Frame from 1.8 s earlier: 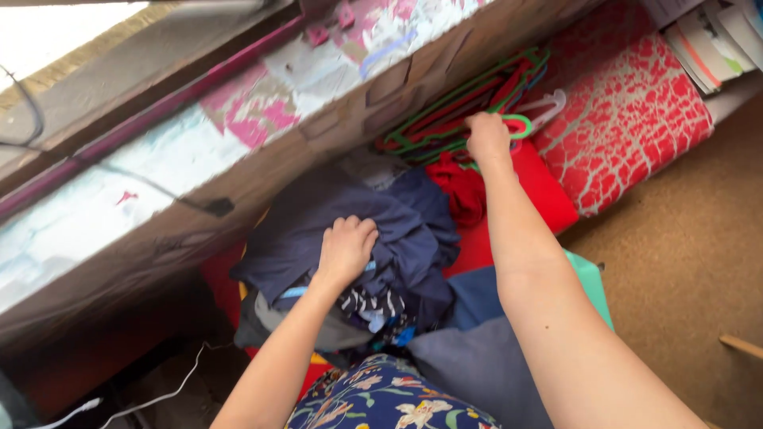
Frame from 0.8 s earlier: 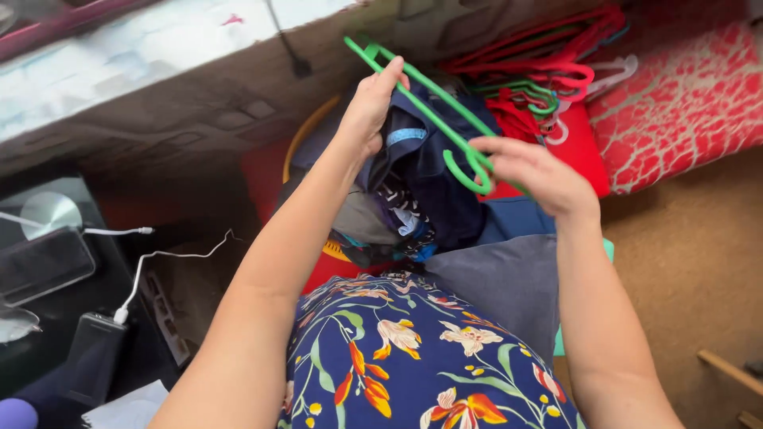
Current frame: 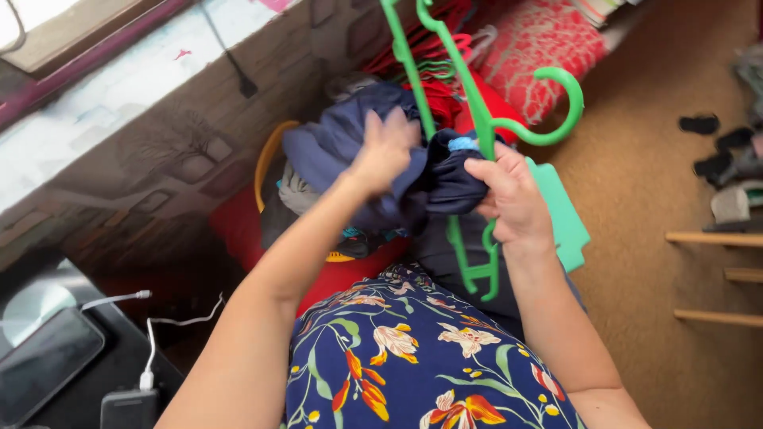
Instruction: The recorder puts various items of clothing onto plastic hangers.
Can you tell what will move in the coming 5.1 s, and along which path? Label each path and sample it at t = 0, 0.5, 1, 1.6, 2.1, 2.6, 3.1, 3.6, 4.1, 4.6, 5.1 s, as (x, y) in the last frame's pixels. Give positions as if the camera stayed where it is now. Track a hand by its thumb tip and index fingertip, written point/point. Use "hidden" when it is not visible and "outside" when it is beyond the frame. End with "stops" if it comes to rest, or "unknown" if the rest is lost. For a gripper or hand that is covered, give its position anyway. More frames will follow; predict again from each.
green plastic hanger: (475, 119) (580, 186) (500, 228) (583, 273) (546, 237) (530, 204) (440, 200) (518, 212) (588, 249) (665, 214) (681, 199)
navy blue T-shirt: (381, 161) (546, 258) (521, 230) (466, 219) (513, 221) (471, 227) (467, 230) (532, 233) (588, 263) (616, 232) (576, 214)
left hand: (414, 167)/(416, 156) (506, 252)/(519, 216) (512, 191)/(516, 183) (449, 179)/(459, 169) (521, 221)/(523, 211) (504, 197)/(475, 193) (427, 187)/(399, 191) (513, 199)/(484, 185) (507, 188)/(494, 173) (548, 95)/(542, 84) (460, 75)/(480, 102)
right hand: (471, 165)/(465, 148) (557, 229)/(569, 213) (496, 272)/(505, 245) (608, 296)/(602, 280) (550, 243)/(545, 231) (458, 260)/(459, 253) (544, 286)/(535, 261) (564, 287)/(582, 277) (652, 323)/(661, 327) (666, 339)/(675, 336) (671, 298)/(667, 292)

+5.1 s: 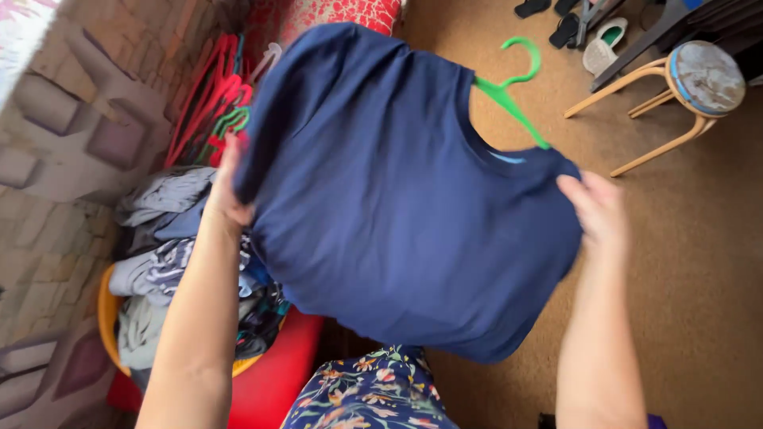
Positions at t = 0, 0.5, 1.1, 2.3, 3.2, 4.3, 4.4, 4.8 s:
green plastic hanger: (498, 95) (435, 142) (420, 133) hidden hidden hidden hidden hidden
navy blue T-shirt: (399, 203) (396, 231) (398, 254) (373, 281) (387, 225) stops
gray T-shirt: (165, 197) (165, 197) (165, 197) (165, 197) (85, 205) (225, 254) (221, 254) (186, 284)
left hand: (219, 130)/(266, 134) (289, 154)/(271, 136) (398, 129)/(382, 125) (354, 212)/(347, 192) (7, 188)/(25, 184) (183, 253)/(154, 243) (182, 252)/(149, 246) (126, 234)/(72, 223)
right hand: (562, 181)/(557, 173) (496, 181)/(496, 185) (508, 215)/(492, 219) (359, 247)/(356, 219) (207, 193)/(192, 156) (275, 199)/(268, 190) (270, 206)/(258, 187) (221, 320)/(200, 261)

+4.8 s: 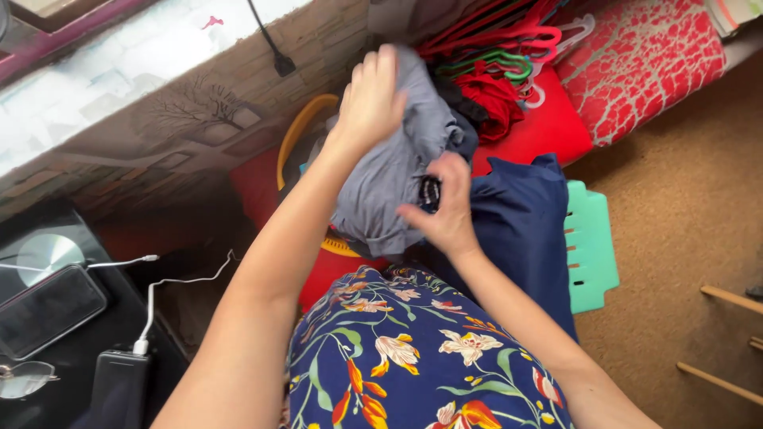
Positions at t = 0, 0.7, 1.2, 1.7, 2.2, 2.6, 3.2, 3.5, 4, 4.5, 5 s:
gray T-shirt: (399, 161) (396, 130) (465, 121) (440, 140) (435, 156) (435, 156) (435, 156) (423, 144) (401, 141) (353, 130) (377, 156)
red plastic hanger: hidden (502, 33) (502, 33) (502, 33) (523, 27) (543, 20) (540, 87) (557, 108) (529, 133) (463, 123) (451, 140)
left hand: (404, 96)/(391, 59) (390, 180)/(375, 161) (381, 79)/(382, 64) (428, 97)/(420, 81) (423, 119)/(410, 105) (449, 54)/(459, 20) (445, 48)/(436, 24) (406, 99)/(402, 101) (320, 54)/(315, 45) (394, 110)/(383, 112) (380, 101)/(382, 95)
right hand: (402, 205)/(442, 161) (460, 150)/(461, 128) (532, 100)/(520, 85) (486, 74)/(486, 66) (492, 31)/(500, 23) (496, 24)/(498, 20) (553, 102)/(557, 92) (567, 135)/(567, 123) (558, 160)/(554, 162) (472, 151)/(470, 153) (468, 148)/(462, 147)

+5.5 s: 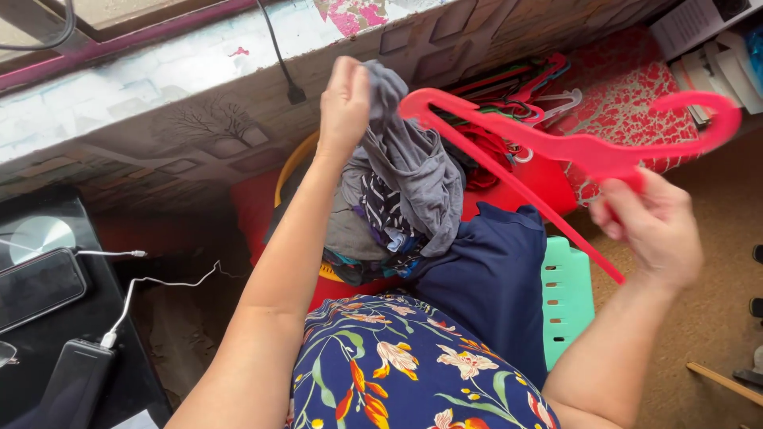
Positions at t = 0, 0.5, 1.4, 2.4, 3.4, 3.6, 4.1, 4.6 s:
gray T-shirt: (411, 161) (418, 162) (386, 163) (454, 149) (494, 309) (491, 303) (489, 293) (474, 292)
red plastic hanger: (584, 155) (492, 138) (375, 104) (550, 116) (608, 292) (612, 300) (545, 236) (578, 266)
left hand: (363, 69)/(364, 74) (460, 133)/(438, 96) (345, 114)/(312, 105) (423, 195)/(411, 174) (546, 269)/(533, 247) (549, 269)/(534, 252) (509, 220)/(501, 209) (522, 236)/(508, 228)
right hand: (605, 180)/(597, 178) (486, 160)/(481, 161) (501, 189)/(499, 151) (567, 198)/(585, 183) (619, 348)/(622, 342) (623, 343)/(629, 334) (610, 370)/(589, 362) (596, 346)/(603, 339)

